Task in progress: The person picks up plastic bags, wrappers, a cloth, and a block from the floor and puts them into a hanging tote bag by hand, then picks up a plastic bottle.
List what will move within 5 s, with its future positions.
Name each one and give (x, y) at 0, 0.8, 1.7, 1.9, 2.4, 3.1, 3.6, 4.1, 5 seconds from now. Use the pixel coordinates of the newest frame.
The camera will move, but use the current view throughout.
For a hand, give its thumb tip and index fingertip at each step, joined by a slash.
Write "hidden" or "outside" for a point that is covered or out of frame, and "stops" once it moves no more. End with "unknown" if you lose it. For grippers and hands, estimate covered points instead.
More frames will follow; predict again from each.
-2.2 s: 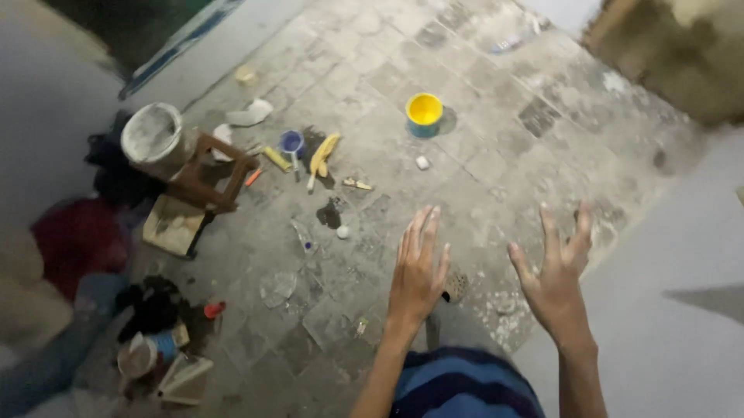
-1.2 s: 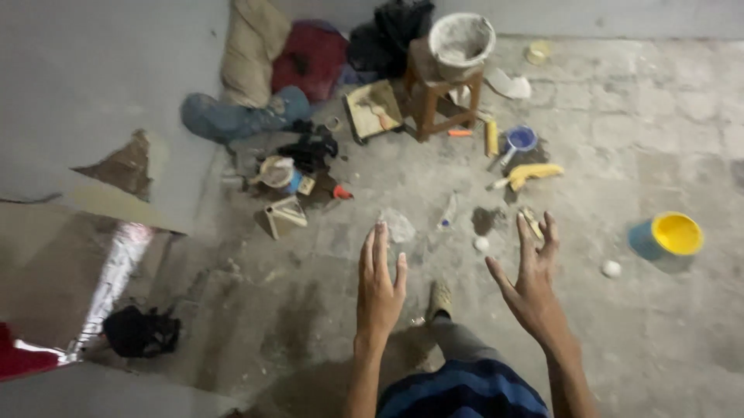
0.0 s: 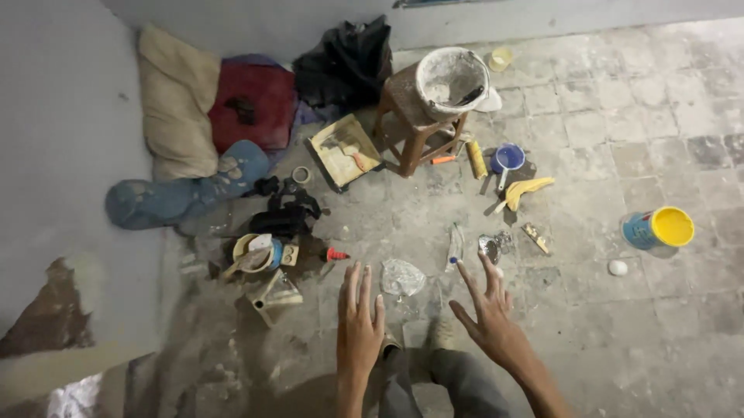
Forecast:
clear plastic bag: (402, 278) (402, 278) (396, 272) (407, 273) (490, 272) outside outside outside outside
left hand: (379, 296)/(365, 266) (382, 280)/(376, 265) (390, 280)/(386, 265) (392, 285)/(388, 269) (429, 292)/(427, 268) (582, 332)/(597, 290) outside outside outside
right hand: (451, 305)/(458, 260) (410, 301)/(412, 287) (407, 283)/(402, 282) (416, 288)/(410, 288) (487, 306)/(484, 295) outside outside outside outside

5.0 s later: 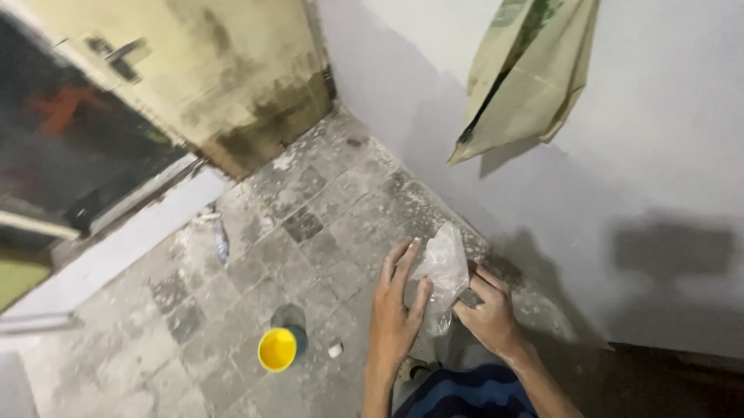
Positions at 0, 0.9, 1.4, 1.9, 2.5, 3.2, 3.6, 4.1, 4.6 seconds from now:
clear plastic bag: (443, 274) (528, 77) (517, 10) (509, 45) (517, 34) (528, 18) hidden hidden hidden
beige tote bag with green print: (525, 81) (525, 81) (535, 84) (534, 88) (542, 88) (531, 95) stops
left hand: (430, 278)/(419, 240) (494, 86)/(504, 66) (463, 67)/(468, 50) (452, 57)/(464, 30) (462, 71)/(474, 51) (441, 96)/(448, 65) (366, 88)/(364, 54) (263, 77)/(251, 48) (262, 54)/(249, 31)
right hand: (450, 293)/(450, 268) (541, 103)/(547, 75) (516, 37)/(524, 31) (491, 71)/(505, 67) (491, 76)/(508, 73) (465, 83)/(472, 58) (387, 88)/(389, 72) (291, 65)/(300, 41) (308, 40)/(315, 19)

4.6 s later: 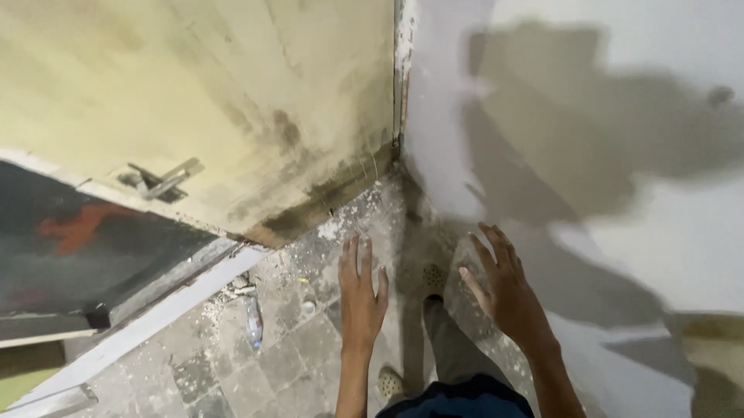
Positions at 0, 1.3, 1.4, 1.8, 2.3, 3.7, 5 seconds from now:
small brown block: (414, 216) (414, 217) (413, 215) (411, 209) (417, 168) (623, 314) outside
left hand: (382, 270)/(368, 237) (384, 225)/(381, 215) (384, 229)/(381, 219) (387, 214)/(381, 202) (392, 195)/(378, 177) (541, 309)/(542, 268) outside
right hand: (461, 274)/(472, 235) (418, 229)/(414, 218) (417, 227)/(411, 215) (415, 224)/(413, 216) (415, 184)/(421, 179) (613, 340)/(635, 316) outside

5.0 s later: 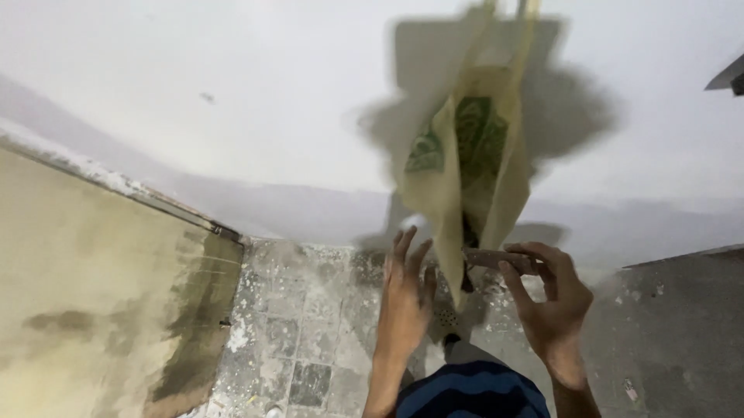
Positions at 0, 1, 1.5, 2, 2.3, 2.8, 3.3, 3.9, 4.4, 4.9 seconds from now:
beige tote bag with green print: (467, 168) (439, 187) (450, 180) (469, 175) (471, 162) (432, 186) (432, 186) (432, 186) hidden hidden
left hand: (432, 271)/(429, 240) (418, 259)/(384, 220) (417, 264)/(389, 221) (417, 274)/(403, 231) (418, 280)/(406, 241) (436, 326)/(404, 301) outside outside outside outside
right hand: (507, 269)/(525, 248) (462, 190)/(463, 156) (452, 211)/(440, 188) (464, 243)/(453, 215) (477, 277)/(471, 252) (512, 283)/(490, 261) (534, 348)/(503, 349) outside outside outside

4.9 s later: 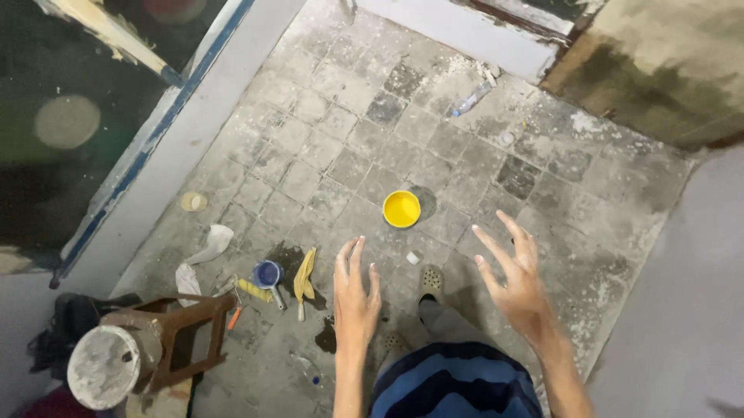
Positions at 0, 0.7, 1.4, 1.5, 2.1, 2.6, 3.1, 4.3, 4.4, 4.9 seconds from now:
yellow cloth: (305, 275) (305, 275) (305, 275) (305, 275) (305, 275) (311, 268) (288, 273) outside outside outside
left hand: (373, 267)/(361, 236) (259, 345)/(229, 326) outside (219, 416)/(200, 410) (282, 344)/(271, 341) (290, 331)/(280, 326) (285, 351)/(274, 342) outside/(294, 416) outside/(338, 417) outside
right hand: (478, 262)/(475, 231) (326, 275)/(306, 256) (272, 369)/(256, 351) (279, 357)/(264, 340) (315, 296)/(305, 283) (311, 283)/(313, 274) (298, 290)/(304, 284) outside outside outside

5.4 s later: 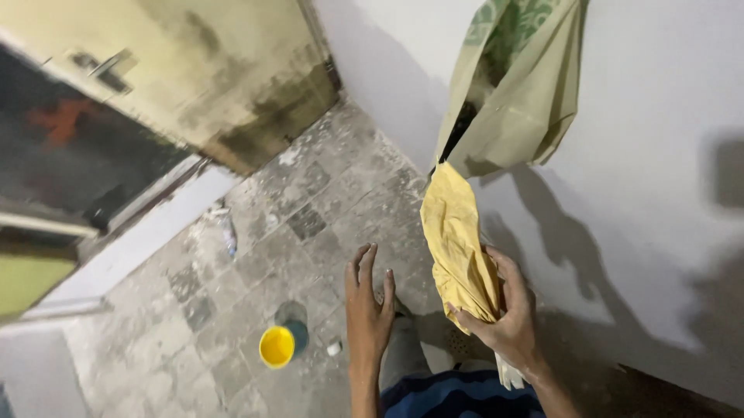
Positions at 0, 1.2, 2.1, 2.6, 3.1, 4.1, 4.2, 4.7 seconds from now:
yellow cloth: (457, 247) outside outside outside (425, 49) (396, 38) stops
beige tote bag with green print: (511, 87) (515, 105) (501, 118) (499, 106) (459, 138) (417, 128) (414, 125) (410, 118)
left hand: (390, 274)/(372, 244) (438, 97)/(443, 61) (410, 82)/(423, 69) (395, 61)/(419, 45) (397, 62)/(419, 21) (378, 40)/(403, 10) (377, 42)/(401, 8) (377, 62)/(408, 32)
right hand: (456, 309)/(484, 250) (448, 106)/(497, 91) (446, 61)/(500, 46) (434, 60)/(483, 42) (425, 108)/(451, 109) (483, 141)/(491, 155) (486, 132)/(486, 136) (486, 26)/(482, 27)

